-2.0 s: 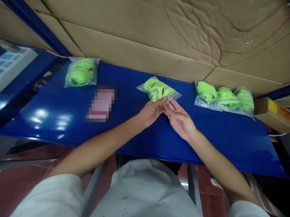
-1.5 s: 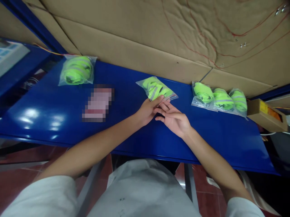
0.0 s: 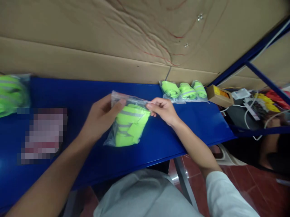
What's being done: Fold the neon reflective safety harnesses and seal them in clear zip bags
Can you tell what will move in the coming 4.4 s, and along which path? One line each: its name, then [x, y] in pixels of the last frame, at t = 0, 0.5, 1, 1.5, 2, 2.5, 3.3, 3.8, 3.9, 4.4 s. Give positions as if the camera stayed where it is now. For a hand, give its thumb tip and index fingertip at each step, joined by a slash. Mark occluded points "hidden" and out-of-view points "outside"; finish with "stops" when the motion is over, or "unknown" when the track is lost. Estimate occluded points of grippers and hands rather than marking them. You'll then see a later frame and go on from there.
zip bag with neon harness: [129, 121] [130, 122] [136, 125] [137, 127] [139, 133] [140, 135] [142, 134] [145, 134] [144, 134] [141, 132]
left hand: [128, 101]/[129, 100] [123, 97]/[125, 100] [132, 103]/[132, 102] [133, 105]/[133, 106] [140, 111]/[138, 111] [142, 113]/[141, 112] [139, 111]/[139, 111] [138, 111]/[140, 114] [137, 109]/[140, 112] [139, 111]/[137, 112]
right hand: [148, 105]/[150, 108] [149, 105]/[153, 107] [149, 105]/[153, 108] [147, 106]/[149, 108] [144, 110]/[146, 112] [142, 114]/[145, 116] [143, 114]/[145, 114] stops

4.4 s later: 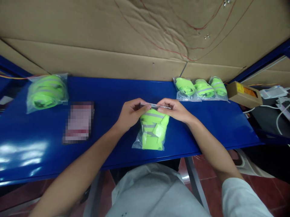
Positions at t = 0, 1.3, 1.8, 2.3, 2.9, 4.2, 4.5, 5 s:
zip bag with neon harness: [153, 127] [154, 121] [153, 118] [157, 107] [154, 99] [165, 88] [170, 87] [170, 93]
neon reflective harness: [47, 92] [47, 92] [47, 92] [47, 92] [47, 92] [41, 87] [45, 88] [47, 89]
clear zip bag: [47, 92] [47, 92] [47, 92] [47, 92] [47, 92] [43, 88] [45, 87] [48, 89]
left hand: [152, 107]/[149, 108] [145, 98]/[151, 101] [138, 93]/[148, 97] [157, 116]/[152, 96] [137, 106]/[143, 92] [60, 90]/[43, 89] [57, 92]/[37, 91] [59, 96]/[39, 93]
right hand: [157, 110]/[158, 108] [166, 102]/[166, 102] [167, 98]/[166, 100] [172, 93]/[170, 93] [164, 103]/[157, 96] [161, 100]/[162, 89] [178, 89]/[175, 86] [178, 97]/[182, 96]

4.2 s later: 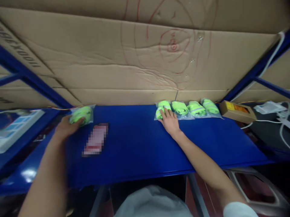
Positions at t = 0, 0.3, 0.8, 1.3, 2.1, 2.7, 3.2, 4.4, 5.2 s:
neon reflective harness: [82, 115] [83, 115] [83, 116] [85, 101] [146, 126] [147, 134] [143, 128] [137, 130] [133, 133]
clear zip bag: [82, 115] [83, 115] [84, 115] [85, 101] [145, 126] [147, 131] [146, 127] [139, 131] [137, 134]
left hand: [92, 116]/[81, 116] [89, 118]/[77, 118] [89, 120]/[78, 119] [83, 108]/[76, 113] [140, 122]/[143, 118] [141, 123]/[144, 122] [147, 132]/[145, 126] [153, 138]/[145, 137] [147, 134]/[145, 140]
right hand: [161, 120]/[161, 111] [172, 110]/[171, 108] [174, 117]/[178, 116] [158, 121]/[159, 112] [152, 126]/[148, 123] [159, 121]/[159, 123] [152, 129]/[155, 130] [149, 131]/[153, 134] [148, 134]/[152, 137]

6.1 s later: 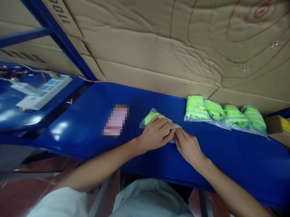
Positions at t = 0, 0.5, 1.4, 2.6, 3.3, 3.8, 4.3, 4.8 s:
neon reflective harness: [157, 123] [172, 118] [177, 121] [178, 116] [177, 120] [168, 129] [173, 133] [171, 138]
clear zip bag: [159, 124] [173, 120] [177, 120] [169, 107] [117, 81] [125, 93] [125, 96] [125, 96]
left hand: [174, 131]/[172, 133] [159, 103]/[162, 106] [170, 117]/[166, 119] [149, 92]/[153, 102] [99, 78]/[99, 78] [137, 96]/[131, 84] [173, 134]/[173, 109] [172, 119]/[173, 123]
right hand: [174, 137]/[169, 133] [184, 120]/[179, 120] [185, 124]/[184, 120] [186, 120]/[186, 116] [194, 117]/[192, 116] [180, 122]/[180, 119] [190, 115]/[182, 123] [176, 131]/[181, 113]

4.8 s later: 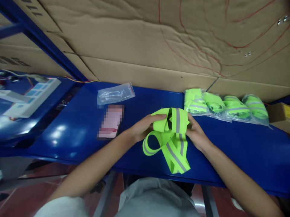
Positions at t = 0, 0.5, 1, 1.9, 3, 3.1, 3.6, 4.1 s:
neon reflective harness: [169, 136] [167, 134] [169, 145] [157, 148] [157, 147] [157, 148] [161, 131] [179, 127]
left hand: [168, 116]/[171, 119] [170, 118]/[164, 103] [168, 119]/[164, 112] [171, 124]/[169, 117] [171, 130]/[175, 119] [169, 128]/[173, 119] [148, 99]/[144, 88] [143, 101]/[145, 98]
right hand: [174, 128]/[179, 109] [180, 119]/[183, 122] [176, 125]/[187, 104] [174, 129]/[173, 119] [177, 127]/[178, 123] [176, 127]/[177, 123] [198, 115]/[203, 107] [276, 98]/[263, 102]

